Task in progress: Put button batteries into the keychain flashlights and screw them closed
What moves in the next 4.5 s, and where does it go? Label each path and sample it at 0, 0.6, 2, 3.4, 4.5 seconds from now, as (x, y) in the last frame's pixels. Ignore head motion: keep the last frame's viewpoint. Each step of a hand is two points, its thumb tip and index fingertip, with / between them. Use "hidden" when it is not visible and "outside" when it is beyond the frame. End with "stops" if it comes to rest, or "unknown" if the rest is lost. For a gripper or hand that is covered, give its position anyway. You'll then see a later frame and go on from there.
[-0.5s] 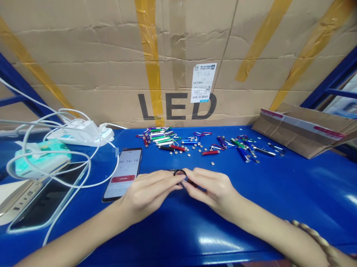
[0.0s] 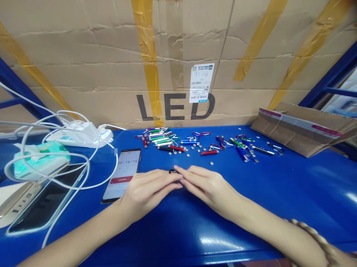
left hand: (179, 184)/(183, 178) (171, 176)/(178, 174) (170, 181)/(179, 179) (178, 186)/(184, 185) (179, 191)/(188, 185)
right hand: (185, 183)/(174, 168) (184, 178)/(176, 176) (183, 183)/(175, 180) (177, 193)/(166, 174) (180, 189)/(174, 192)

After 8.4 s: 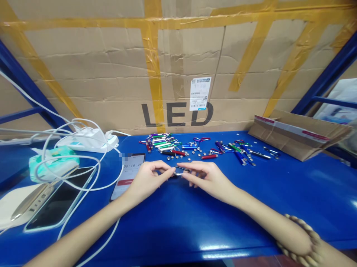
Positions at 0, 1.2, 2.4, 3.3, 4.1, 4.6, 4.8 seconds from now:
black flashlight body: (169, 174) (164, 181) (169, 176) (165, 170) (146, 145) (128, 157) (119, 157)
black carabiner clip: (182, 171) (179, 179) (183, 171) (181, 162) (187, 170) (160, 154) (158, 153)
left hand: (176, 169)/(174, 176) (175, 175)/(171, 187) (172, 176)/(174, 176) (172, 162)/(171, 172) (151, 144)/(150, 137) (149, 158)/(147, 146) (144, 156)/(144, 145)
right hand: (184, 174)/(176, 165) (180, 186)/(172, 178) (183, 171)/(177, 174) (187, 167)/(179, 165) (187, 172)/(180, 171) (156, 161)/(154, 152) (152, 159)/(152, 156)

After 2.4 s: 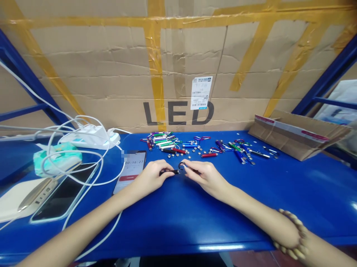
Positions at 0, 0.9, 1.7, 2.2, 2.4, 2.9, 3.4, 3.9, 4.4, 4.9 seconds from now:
black flashlight body: (170, 172) (167, 165) (147, 141) (142, 149) (138, 149) (157, 162) (165, 179) (167, 180) (174, 187) (170, 174)
black carabiner clip: (183, 168) (181, 159) (188, 167) (161, 151) (159, 150) (176, 154) (185, 173) (181, 178) (183, 190) (183, 176)
left hand: (173, 172)/(175, 173) (173, 159)/(172, 168) (153, 141)/(151, 135) (150, 154)/(149, 143) (146, 152)/(146, 141) (163, 165)/(171, 158) (174, 182)/(184, 183) (171, 182)/(180, 161) (163, 185)/(188, 175) (173, 176)/(179, 180)
right hand: (184, 167)/(178, 171) (187, 163)/(179, 161) (187, 168)/(180, 167) (157, 158)/(155, 149) (153, 156)/(153, 153) (180, 153)/(172, 149) (179, 177)/(177, 174) (181, 178)/(174, 179) (174, 184)/(181, 199) (178, 162)/(178, 186)

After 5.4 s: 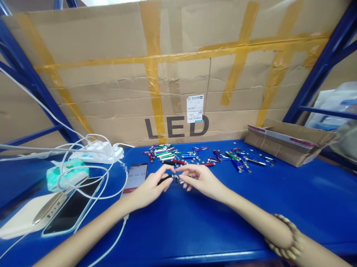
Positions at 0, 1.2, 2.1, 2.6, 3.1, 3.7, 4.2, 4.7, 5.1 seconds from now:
black flashlight body: (166, 179) (168, 177) (169, 183) hidden hidden (170, 187) hidden hidden hidden
left hand: (174, 177)/(177, 173) (177, 179)/(177, 174) (177, 175)/(179, 178) (175, 176)/(177, 186) (175, 177)/(178, 188) (176, 181)/(181, 184) (174, 178)/(179, 181) (175, 177)/(171, 193) (176, 178)/(170, 195)
right hand: (178, 176)/(174, 172) (180, 176)/(176, 171) (181, 176)/(172, 169) (181, 184)/(172, 171) (179, 185)/(175, 179) (180, 184)/(174, 175) (180, 183)/(175, 178) (178, 186)/(171, 174) (178, 187)/(173, 180)

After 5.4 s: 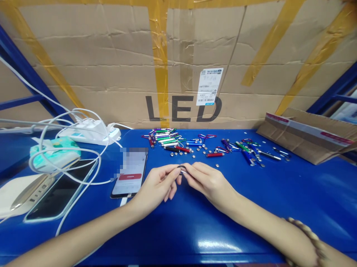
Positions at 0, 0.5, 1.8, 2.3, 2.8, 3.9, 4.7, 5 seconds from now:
black flashlight body: hidden hidden (170, 168) (177, 174) (173, 167) (174, 170) (176, 173) (176, 174)
black carabiner clip: (182, 170) (180, 167) (183, 170) (194, 171) hidden hidden (200, 157) (200, 157)
silver button battery: hidden hidden hidden hidden (192, 170) (192, 170) (185, 172) (184, 174)
left hand: (182, 167)/(180, 183) (187, 169)/(184, 173) (174, 168)/(177, 169) (183, 177)/(187, 174) (180, 171)/(182, 167) (180, 173)/(183, 171) stops
right hand: (186, 176)/(180, 169) (186, 173)/(179, 164) (184, 177)/(180, 168) (182, 176)/(182, 174) (187, 172)/(185, 167) (189, 163)/(188, 162) (191, 178)/(185, 176) (194, 179)/(185, 179)

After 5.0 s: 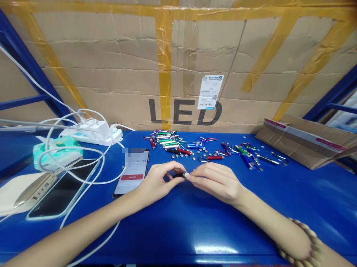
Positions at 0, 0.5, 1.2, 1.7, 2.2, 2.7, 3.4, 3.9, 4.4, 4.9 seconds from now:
black flashlight body: (178, 175) (176, 174) (176, 172) (178, 173) (176, 177) (177, 178) (156, 155) (166, 161) (161, 157) (161, 159)
silver button battery: hidden hidden (193, 170) (191, 167) (186, 174) (186, 179) hidden hidden hidden hidden
left hand: (183, 177)/(187, 174) (179, 175)/(185, 174) (184, 176)/(184, 172) (183, 176)/(188, 172) (186, 180)/(191, 175) (186, 181)/(192, 178) (164, 147)/(164, 145) (173, 158)/(174, 155) (167, 150)/(166, 146) (167, 150)/(166, 147)
right hand: (196, 180)/(188, 180) (189, 181)/(181, 177) (194, 172)/(191, 169) (193, 170)/(189, 166) (191, 178)/(184, 174) (190, 182)/(186, 181) (168, 169)/(167, 164) (172, 170)/(170, 169) (165, 172)/(163, 167) (163, 173)/(161, 173)

